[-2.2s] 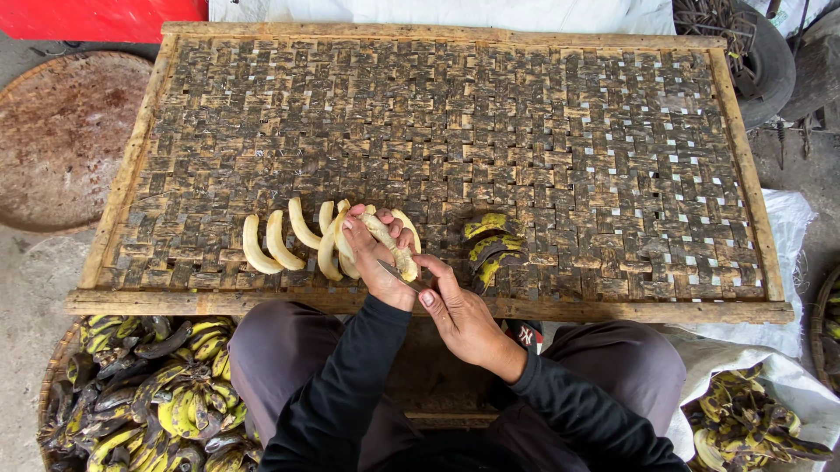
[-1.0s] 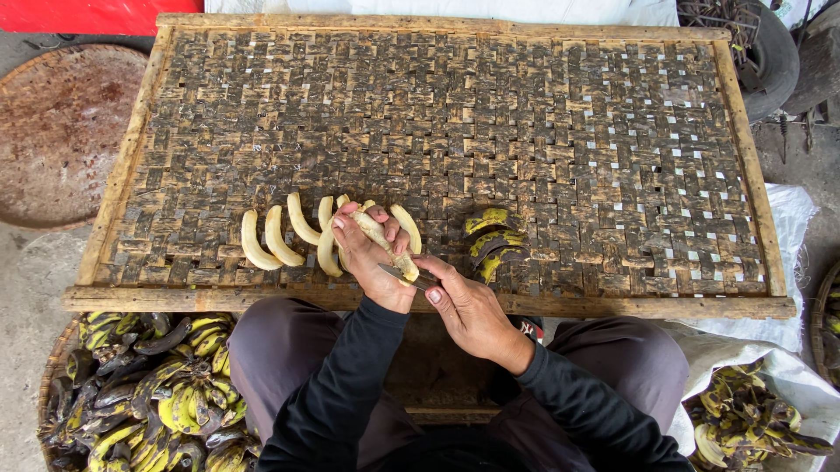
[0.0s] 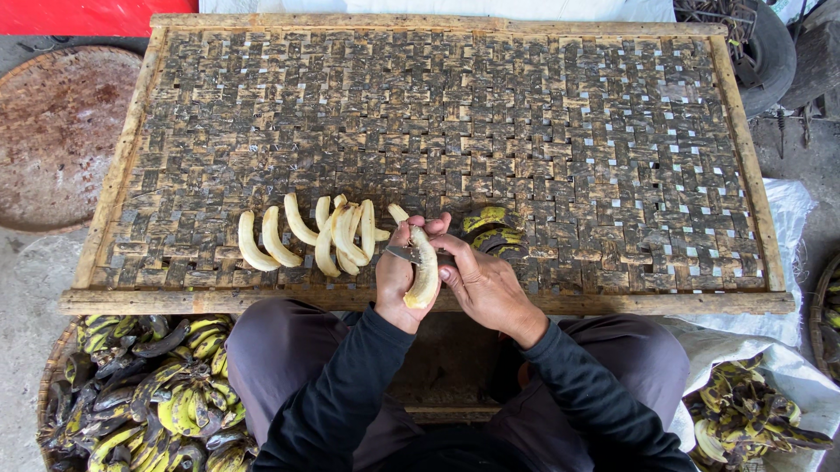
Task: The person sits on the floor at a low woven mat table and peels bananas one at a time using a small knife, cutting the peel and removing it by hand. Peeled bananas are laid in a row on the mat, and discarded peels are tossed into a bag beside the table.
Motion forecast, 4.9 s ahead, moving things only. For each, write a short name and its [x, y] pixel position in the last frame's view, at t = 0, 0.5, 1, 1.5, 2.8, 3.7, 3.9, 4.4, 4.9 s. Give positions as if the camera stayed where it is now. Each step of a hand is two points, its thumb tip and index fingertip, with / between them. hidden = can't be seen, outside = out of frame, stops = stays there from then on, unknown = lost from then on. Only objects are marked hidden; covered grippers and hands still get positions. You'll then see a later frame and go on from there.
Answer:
small knife: [427, 260] [434, 234] [518, 192] [503, 197] [449, 232] [558, 213] [722, 247] [836, 429] [452, 294]
peeled banana: [427, 267] [438, 270] [370, 250] [279, 237] [287, 235] stops
small banana: [484, 216] [484, 216] [484, 216] [481, 216] [454, 241] [384, 200] [359, 197] [438, 234] [422, 231]
banana peel strip: hidden hidden hidden hidden hidden [528, 204] [666, 230] hidden hidden
left hand: [401, 224]/[417, 225] [423, 228]/[447, 218] [365, 206]/[361, 193] [333, 200]/[309, 181] [451, 250]/[439, 233] [383, 206]/[356, 202] [344, 198]/[336, 182] [429, 228]/[431, 225] [409, 226]/[394, 204]
right hand: [439, 272]/[438, 239] [455, 253]/[452, 230] [518, 201]/[538, 172] [490, 220]/[514, 206] [459, 247]/[461, 225] [576, 203]/[551, 212] [748, 252]/[711, 229] outside [464, 302]/[463, 258]

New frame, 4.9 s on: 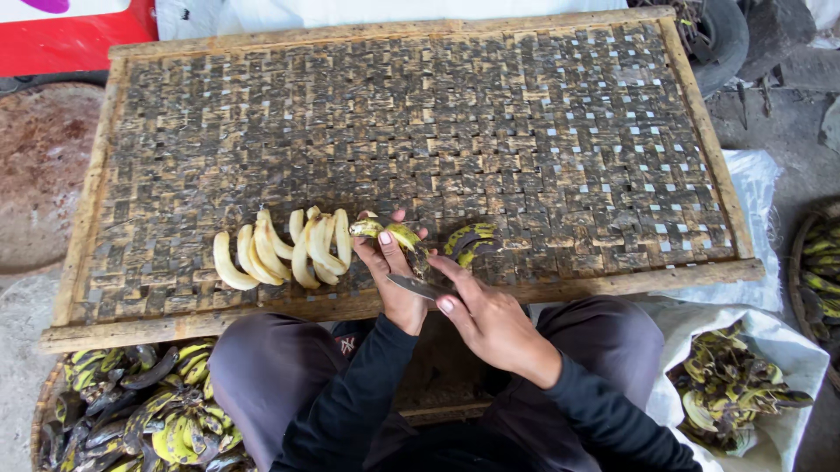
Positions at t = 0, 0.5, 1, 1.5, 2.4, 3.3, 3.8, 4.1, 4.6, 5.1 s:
small knife: [430, 292] [394, 258] [500, 166] [450, 207] [448, 221] [466, 212] [484, 188] [703, 199] [761, 364] [461, 228]
small banana: [394, 233] [362, 222] [435, 243] [423, 240] [429, 250] [427, 229] [424, 244] [399, 247] [388, 236] [389, 230]
banana peel strip: hidden hidden [477, 185] [443, 214] hidden hidden hidden hidden hidden hidden
banana peel: hidden hidden hidden hidden hidden [442, 247] [453, 230] [628, 224] hidden hidden
left hand: [383, 230]/[368, 210] [344, 222]/[330, 199] [423, 234]/[428, 213] [401, 227]/[409, 217] [406, 236]/[409, 217] [436, 232]/[410, 204] [409, 223]/[417, 204] [369, 216]/[398, 200] [345, 218]/[373, 192] [360, 209]/[371, 192]
right hand: [442, 299]/[438, 256] [411, 268]/[398, 238] [514, 193]/[503, 169] [448, 235]/[451, 208] [437, 235]/[441, 224] [446, 221]/[437, 215] [460, 202]/[450, 202] [666, 203]/[662, 197] [742, 347]/[756, 368] [488, 251]/[463, 228]

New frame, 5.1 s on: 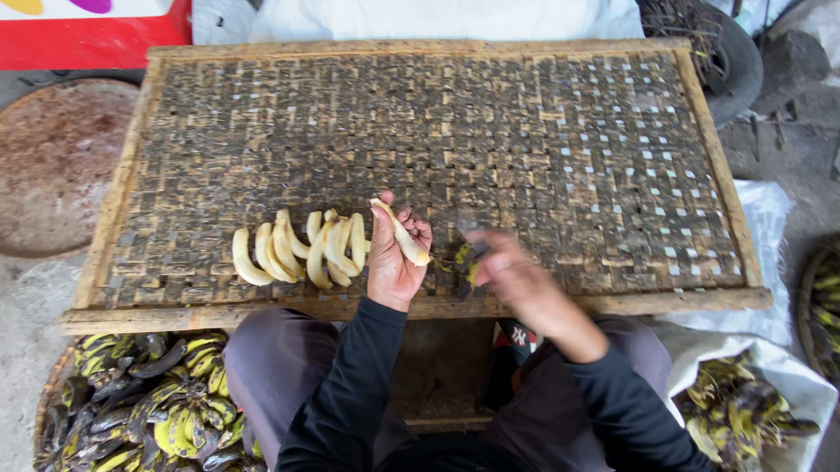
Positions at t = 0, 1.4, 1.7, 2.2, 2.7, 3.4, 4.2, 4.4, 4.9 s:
small knife: [472, 237] [411, 277] [410, 275] [411, 265] [416, 256] [416, 264] [427, 237] [424, 236] [463, 208]
small banana: [402, 236] [392, 242] [392, 243] [396, 245] [409, 252] [426, 264] [438, 266] [437, 264] [387, 273]
left hand: [375, 213]/[386, 198] [361, 214]/[373, 206] [361, 215]/[373, 207] [365, 213]/[378, 205] [375, 212]/[390, 207] [411, 216]/[423, 215] [419, 224]/[434, 222] [417, 225]/[428, 221] [379, 224]/[384, 227]
right hand: [499, 261]/[474, 238] [421, 285]/[405, 255] [420, 283]/[408, 251] [423, 275]/[419, 245] [429, 271]/[432, 244] [441, 277]/[435, 241] [455, 259]/[450, 226] [449, 257]/[440, 232] [501, 245]/[459, 203]

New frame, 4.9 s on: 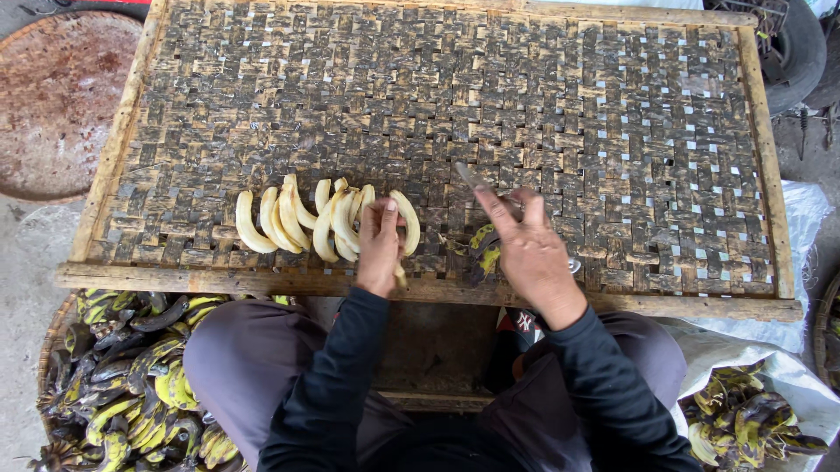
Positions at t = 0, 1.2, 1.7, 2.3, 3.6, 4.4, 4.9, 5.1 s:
small knife: [483, 191] [548, 187] [444, 238] [804, 394] [483, 205] [824, 431] [667, 254] [476, 209]
small banana: [482, 236] [497, 199] [374, 195] [418, 218] [453, 185] [445, 219] [467, 241] [470, 244]
left hand: [391, 199]/[395, 203] [467, 189]/[456, 176] [325, 169]/[335, 172] [415, 187]/[417, 188] [444, 195]/[464, 188] [452, 206]/[462, 187] [453, 211]/[470, 198] [458, 217]/[471, 205]
right hand: [519, 235]/[480, 186] [551, 204]/[556, 179] [451, 243]/[461, 239] [778, 384]/[800, 400] [493, 224]/[484, 208] [831, 405]/[810, 409] [656, 258]/[662, 247] [464, 227]/[477, 201]

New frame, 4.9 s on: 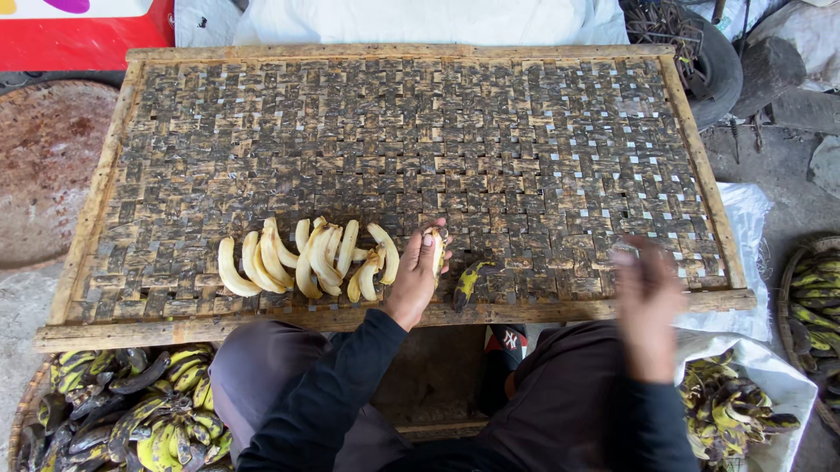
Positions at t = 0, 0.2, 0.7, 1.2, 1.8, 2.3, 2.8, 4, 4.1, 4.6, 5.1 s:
small knife: [630, 256] [451, 232] [457, 221] [437, 237] [463, 230] [467, 231] [508, 218] hidden hidden [398, 270] [393, 270]
small banana: [436, 253] [438, 254] [431, 252] [411, 241] [425, 255] [441, 262] [435, 248] [398, 243] [396, 244] [379, 238] [380, 241]
left hand: [430, 236]/[445, 223] [435, 241]/[446, 229] [419, 243]/[429, 237] [398, 242]/[408, 231] [410, 239]/[407, 225] [431, 247]/[422, 224] [426, 233]/[428, 215] [367, 217]/[383, 209] [365, 219]/[379, 209] [340, 215]/[359, 209] [343, 217]/[359, 212]
right hand: [620, 260]/[625, 250] [441, 250]/[451, 224] [459, 229]/[459, 227] [421, 253]/[433, 241] [444, 242]/[442, 243] [447, 238]/[439, 238] [482, 226]/[470, 219] [755, 343]/[831, 339] [724, 303]/[756, 282] [412, 282]/[403, 246] [407, 281]/[401, 246]

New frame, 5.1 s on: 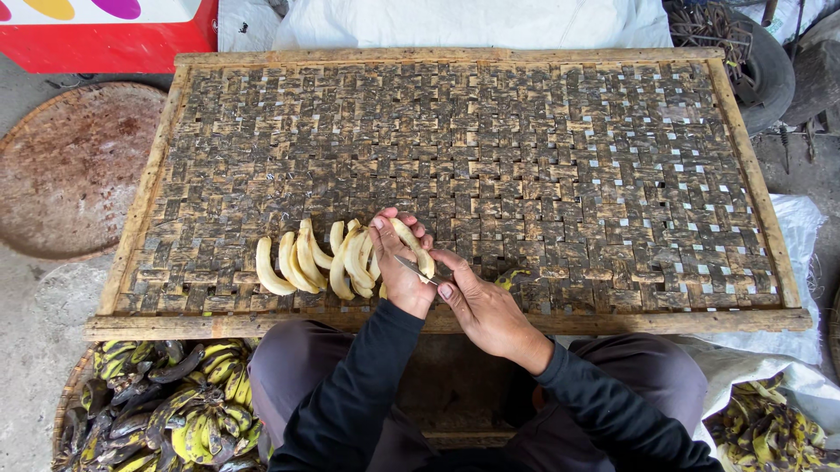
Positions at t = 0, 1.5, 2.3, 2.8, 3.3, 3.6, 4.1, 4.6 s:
small knife: [425, 275] [458, 236] [507, 254] [522, 229] [456, 283] [453, 279] [508, 237] outside
small banana: [415, 246] [438, 269] [414, 271] stops
small banana: [505, 281] [505, 281] [505, 281] [479, 260] [457, 256] [454, 258] [485, 272] [478, 273]
banana peel strip: hidden hidden hidden hidden hidden hidden [498, 254] [783, 286]
left hand: [376, 220]/[392, 216] [412, 237]/[438, 235] [447, 268]/[436, 243] [472, 251]/[462, 241] [442, 239]/[442, 243] [443, 246]/[444, 248] [467, 250]/[480, 253] [468, 250]/[479, 252]
right hand: [440, 287]/[434, 252] [489, 257]/[448, 230] [515, 281]/[520, 250] [505, 254]/[512, 214] [468, 294]/[466, 250] [462, 294]/[465, 256] [529, 253]/[521, 245] outside/[809, 320]

